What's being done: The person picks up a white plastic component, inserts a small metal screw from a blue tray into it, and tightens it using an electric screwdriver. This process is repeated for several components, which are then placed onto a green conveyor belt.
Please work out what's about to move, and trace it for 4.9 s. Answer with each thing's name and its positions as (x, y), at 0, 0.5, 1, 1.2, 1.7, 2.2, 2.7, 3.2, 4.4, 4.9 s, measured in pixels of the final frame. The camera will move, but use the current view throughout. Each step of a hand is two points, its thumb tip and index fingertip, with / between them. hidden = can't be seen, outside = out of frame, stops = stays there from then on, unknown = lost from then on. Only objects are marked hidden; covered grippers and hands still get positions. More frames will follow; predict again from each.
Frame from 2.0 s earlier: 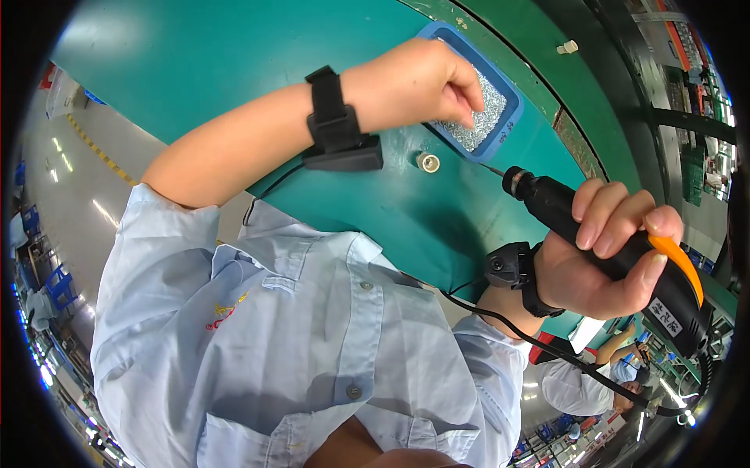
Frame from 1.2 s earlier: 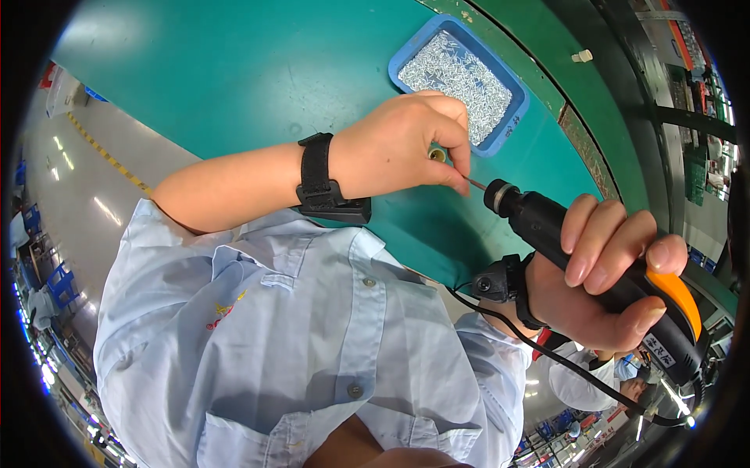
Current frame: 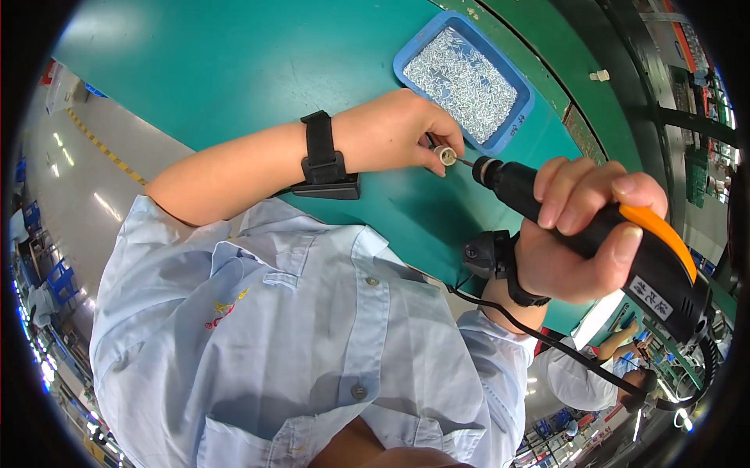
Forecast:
black and orange electric screwdriver: (592, 232) (583, 217) (590, 196) (586, 200) (607, 227) (594, 222) (600, 216) (622, 249) (626, 246) (620, 261)
white plastic socket component: (445, 156) (445, 158) (447, 158) (445, 158) (440, 156) outside outside stops
white plastic socket component: hidden hidden hidden hidden hidden outside outside outside (434, 168) (434, 168)
left hand: (438, 170)/(456, 152) (437, 170)/(453, 153) (437, 170)/(454, 153) (434, 170)/(453, 155) (437, 167)/(454, 156) outside outside outside (465, 93)/(470, 88) (466, 127)/(479, 123)
right hand: (635, 256)/(627, 183) (597, 199)/(590, 153) (590, 162)/(581, 127) (607, 191)/(593, 132) (642, 233)/(629, 177) (617, 221)/(607, 181) (624, 203)/(612, 171) (658, 237)/(646, 197) (659, 255)/(656, 203) (665, 302)/(673, 224)

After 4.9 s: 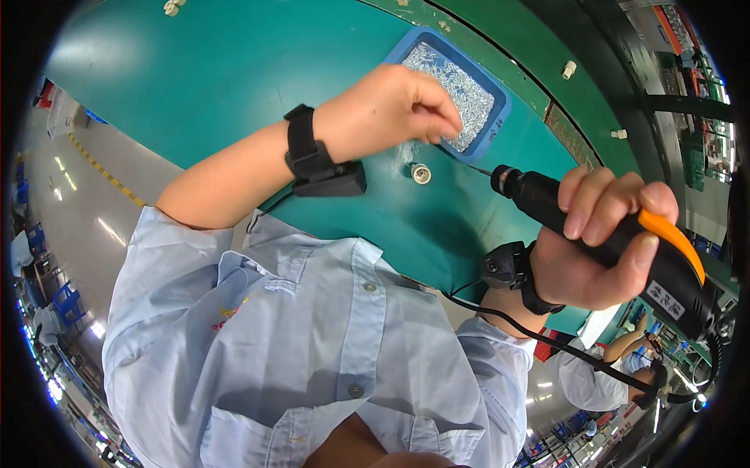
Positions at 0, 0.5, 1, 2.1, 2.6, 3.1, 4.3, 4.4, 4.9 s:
black and orange electric screwdriver: (607, 238) (585, 251) (576, 242) (585, 234) (586, 239) (568, 286) stops
white plastic socket component: (420, 173) (420, 173) (420, 173) (394, 148) (406, 126) (470, 138) (487, 133) (486, 133) (478, 153)
small metal screw: hidden (444, 177) (427, 173) (451, 172) (448, 174) (457, 210) stops
left hand: (444, 131)/(456, 126) (434, 181)/(435, 173) (430, 190)/(435, 164) (390, 156)/(405, 129) (404, 146)/(417, 111) (454, 153)/(490, 124) (468, 143)/(477, 120) (467, 142)/(477, 119) (455, 157)/(480, 132)
right hand: (651, 260)/(646, 183) (647, 316)/(652, 241) (633, 299)/(628, 222) (625, 252)/(614, 194) (604, 305)/(612, 207) (637, 194)/(592, 119) (489, 145)/(505, 120) (487, 146)/(504, 121) (466, 159)/(485, 135)

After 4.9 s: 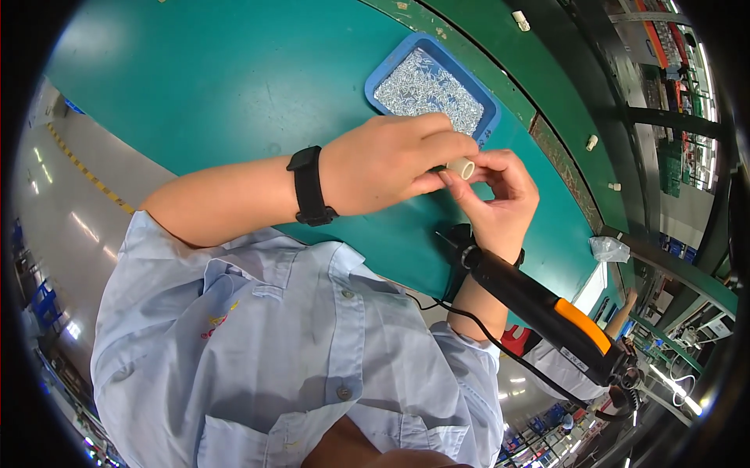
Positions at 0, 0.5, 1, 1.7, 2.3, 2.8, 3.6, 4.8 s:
black and orange electric screwdriver: (543, 314) (543, 314) (558, 296) (558, 268) (584, 251) (549, 326) stops
white plastic socket component: (461, 168) (432, 189) (394, 182) (391, 218) (380, 229) (407, 184) (469, 153) (463, 155)
small metal screw: (438, 233) (438, 233) (469, 236) (444, 205) (459, 198) hidden hidden hidden
left hand: (438, 173)/(466, 152) (426, 197)/(430, 181) (384, 190)/(395, 178) (383, 216)/(410, 204) (370, 233)/(392, 211) (401, 200)/(412, 178) (449, 165)/(462, 143) (447, 167)/(454, 146)
right hand: (448, 175)/(469, 153) (604, 305)/(611, 238) (566, 334)/(622, 282) (601, 312)/(617, 244) (636, 304)/(647, 237) (594, 293)/(596, 230) (470, 165)/(479, 137) (478, 161)/(484, 140)

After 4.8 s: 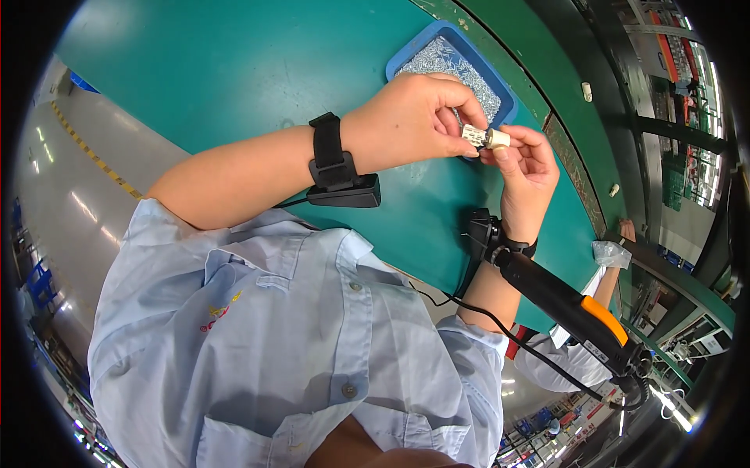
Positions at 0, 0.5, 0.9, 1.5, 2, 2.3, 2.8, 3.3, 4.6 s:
black and orange electric screwdriver: (568, 308) (568, 308) (568, 308) (568, 308) (591, 271) (591, 260) (594, 275) (593, 273) (548, 232)
white plastic socket component: (485, 138) (481, 147) (450, 166) (429, 174) (431, 172) (429, 169) (437, 170) hidden (429, 174)
left hand: (468, 150)/(476, 130) (466, 154)/(472, 137) (443, 174)/(450, 154) (420, 185)/(434, 162) (425, 188)/(437, 168) (422, 185)/(437, 166) (453, 192)/(463, 176) (456, 200)/(458, 188) (424, 188)/(435, 172)
right hand: (498, 146)/(504, 127) (485, 158)/(502, 137) (445, 175)/(466, 162) (429, 185)/(452, 169) (602, 327)/(641, 265) (614, 288)/(639, 233) (633, 343)/(640, 280) (631, 353)/(649, 292) (589, 278)/(580, 207)

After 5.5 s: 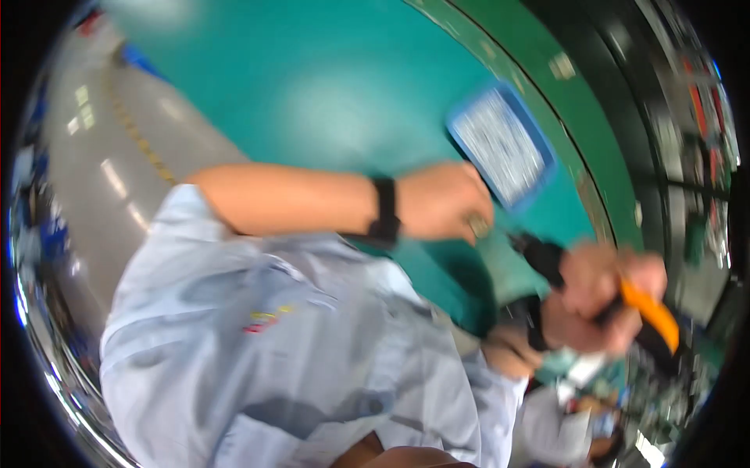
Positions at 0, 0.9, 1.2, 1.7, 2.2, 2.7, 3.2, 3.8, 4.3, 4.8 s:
black and orange electric screwdriver: (598, 292) (634, 293) (632, 289) (627, 320) (605, 338) (587, 324) (584, 300) (586, 282) (611, 310) (610, 305)
white plastic socket component: (476, 222) (487, 232) (487, 232) (487, 232) (487, 232) (484, 230) (485, 231) (489, 229) outside (568, 11)
white plastic socket component: hidden outside outside outside outside outside outside outside outside (573, 33)
left hand: (468, 242)/(484, 224) (536, 156)/(538, 150) (536, 176)/(538, 172) (522, 243)/(526, 235) (491, 254)/(515, 243) (473, 242)/(484, 228) (476, 242)/(480, 227) (477, 238)/(486, 225) (522, 12)/outside (545, 54)/(552, 46)
right hand: (634, 320)/(621, 278) (677, 285)/(669, 271) (676, 285)/(668, 265) (662, 329)/(660, 301) (635, 369)/(637, 324) (610, 355)/(614, 302) (592, 288)/(586, 253) (600, 296)/(598, 257) (634, 326)/(633, 293) (632, 311)/(631, 284)

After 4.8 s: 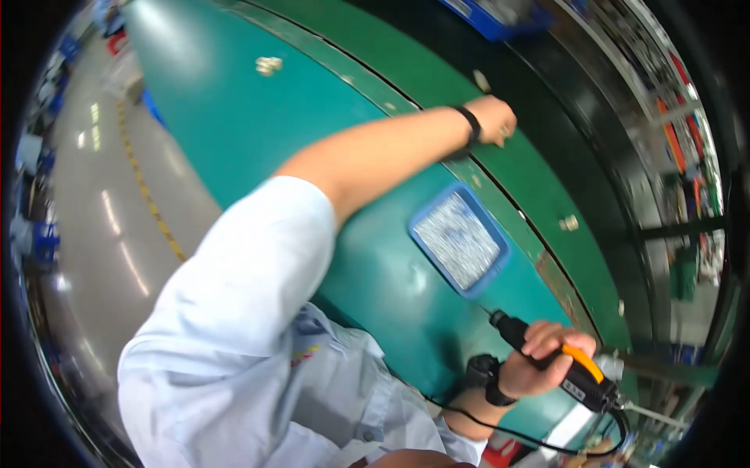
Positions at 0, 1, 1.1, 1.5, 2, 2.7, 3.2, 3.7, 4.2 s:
black and orange electric screwdriver: (554, 359) (578, 358) (580, 358) (576, 361) (572, 350) (577, 325) (544, 305) (541, 298) (539, 305)
white plastic socket component: (504, 132) (432, 302) stops
left hand: (499, 142)/(506, 133) (459, 273)/(465, 259) (459, 260)/(462, 250) (469, 248)/(469, 242) (477, 271)/(476, 262) (456, 243)/(459, 238) (453, 248)/(457, 243) (458, 260)/(462, 253) (452, 278)/(462, 269)
right hand: (571, 360)/(570, 338) (602, 347)/(598, 333) (604, 347)/(599, 333) (602, 348)/(602, 330) (598, 342)/(593, 325) (599, 310)/(591, 287) (533, 280)/(527, 266) (517, 278)/(514, 266) (523, 284)/(520, 270)

